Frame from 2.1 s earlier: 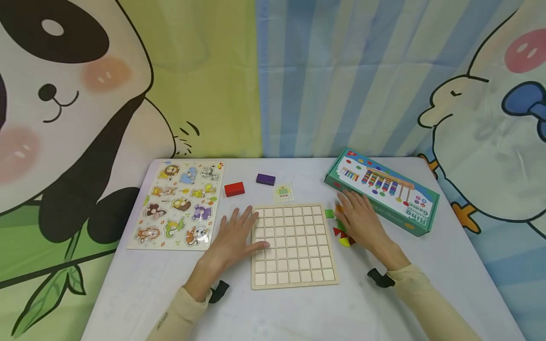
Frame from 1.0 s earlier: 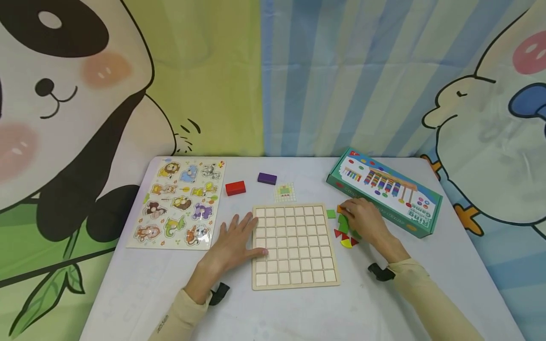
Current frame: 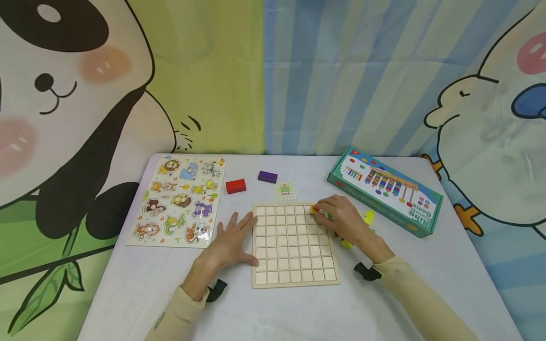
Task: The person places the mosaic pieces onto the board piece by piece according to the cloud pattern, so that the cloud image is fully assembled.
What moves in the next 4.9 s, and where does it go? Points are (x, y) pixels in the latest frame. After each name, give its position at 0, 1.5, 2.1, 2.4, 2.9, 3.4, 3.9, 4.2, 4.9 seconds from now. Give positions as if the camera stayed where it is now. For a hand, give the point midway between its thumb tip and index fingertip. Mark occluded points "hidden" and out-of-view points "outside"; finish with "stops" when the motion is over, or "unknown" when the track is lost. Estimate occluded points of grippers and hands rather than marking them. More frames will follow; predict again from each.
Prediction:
orange square tile: (314, 208) (289, 219) stops
right hand: (314, 214) (290, 223) (311, 218) (332, 213) (356, 213) (358, 216) (355, 219) stops

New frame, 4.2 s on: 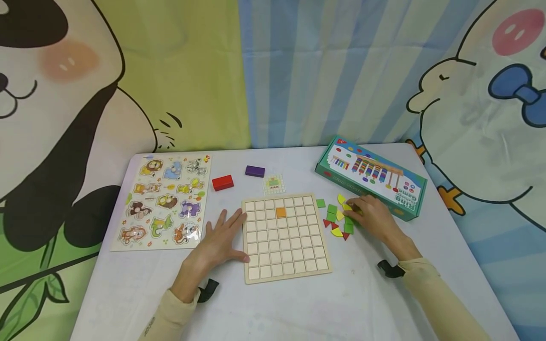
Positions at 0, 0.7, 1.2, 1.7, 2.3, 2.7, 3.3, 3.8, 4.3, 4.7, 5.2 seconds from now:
yellow quarter-circle tile: (347, 207) (345, 207) (345, 208) (327, 201) (293, 210) stops
right hand: (344, 211) (343, 210) (342, 209) (324, 204) (289, 213) (286, 214) (286, 214) (300, 209) (332, 199) (340, 197) (339, 200)

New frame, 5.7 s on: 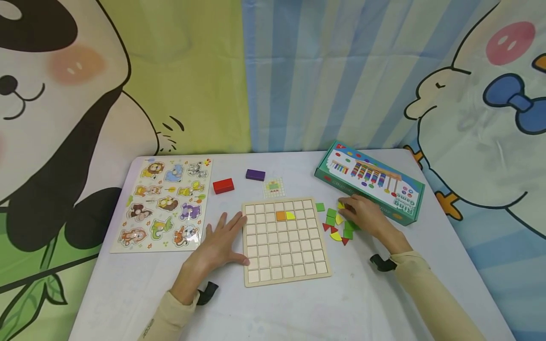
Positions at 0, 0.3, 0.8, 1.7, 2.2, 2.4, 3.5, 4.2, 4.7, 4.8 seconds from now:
yellow quarter-circle tile: (340, 205) (341, 205) (341, 205) (314, 214) (304, 222) stops
right hand: (337, 208) (338, 207) (338, 208) (311, 216) (301, 225) (299, 226) (299, 225) (336, 209) (356, 208) (356, 208)

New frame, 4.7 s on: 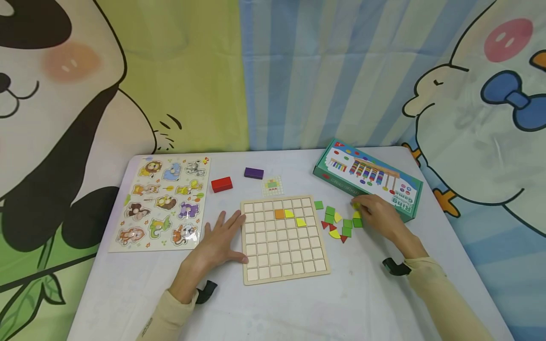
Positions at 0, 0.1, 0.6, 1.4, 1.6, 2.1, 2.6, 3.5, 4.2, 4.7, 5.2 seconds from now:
yellow quarter-circle tile: (356, 206) (356, 206) (359, 206) (361, 213) (361, 213) (359, 213) (349, 211) (302, 231) stops
right hand: (354, 206) (355, 206) (358, 208) (360, 216) (361, 217) (358, 217) (346, 216) (300, 235) (301, 236) (323, 217) (332, 214)

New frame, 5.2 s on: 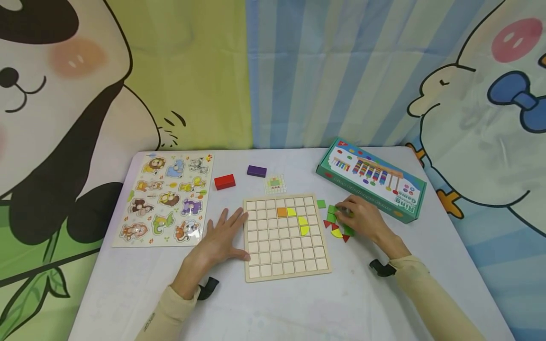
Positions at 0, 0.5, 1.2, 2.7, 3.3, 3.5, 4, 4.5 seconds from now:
green square tile: (333, 210) (333, 209) (333, 209) (293, 221) stops
right hand: (335, 213) (332, 213) (333, 213) (292, 224) (295, 222) (301, 216) (319, 207) (321, 207)

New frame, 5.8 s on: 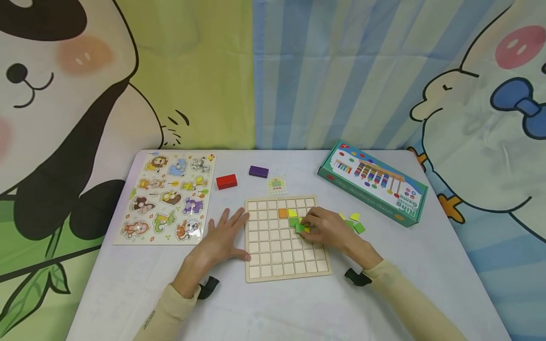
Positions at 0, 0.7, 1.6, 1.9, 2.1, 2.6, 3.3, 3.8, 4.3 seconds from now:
green square tile: (359, 228) (359, 228) hidden hidden hidden (360, 228) (359, 226) (357, 223) (313, 214)
right hand: (300, 231) (296, 236) (315, 223) (333, 221) (345, 224) (361, 233) (361, 233) (359, 228) (314, 218)

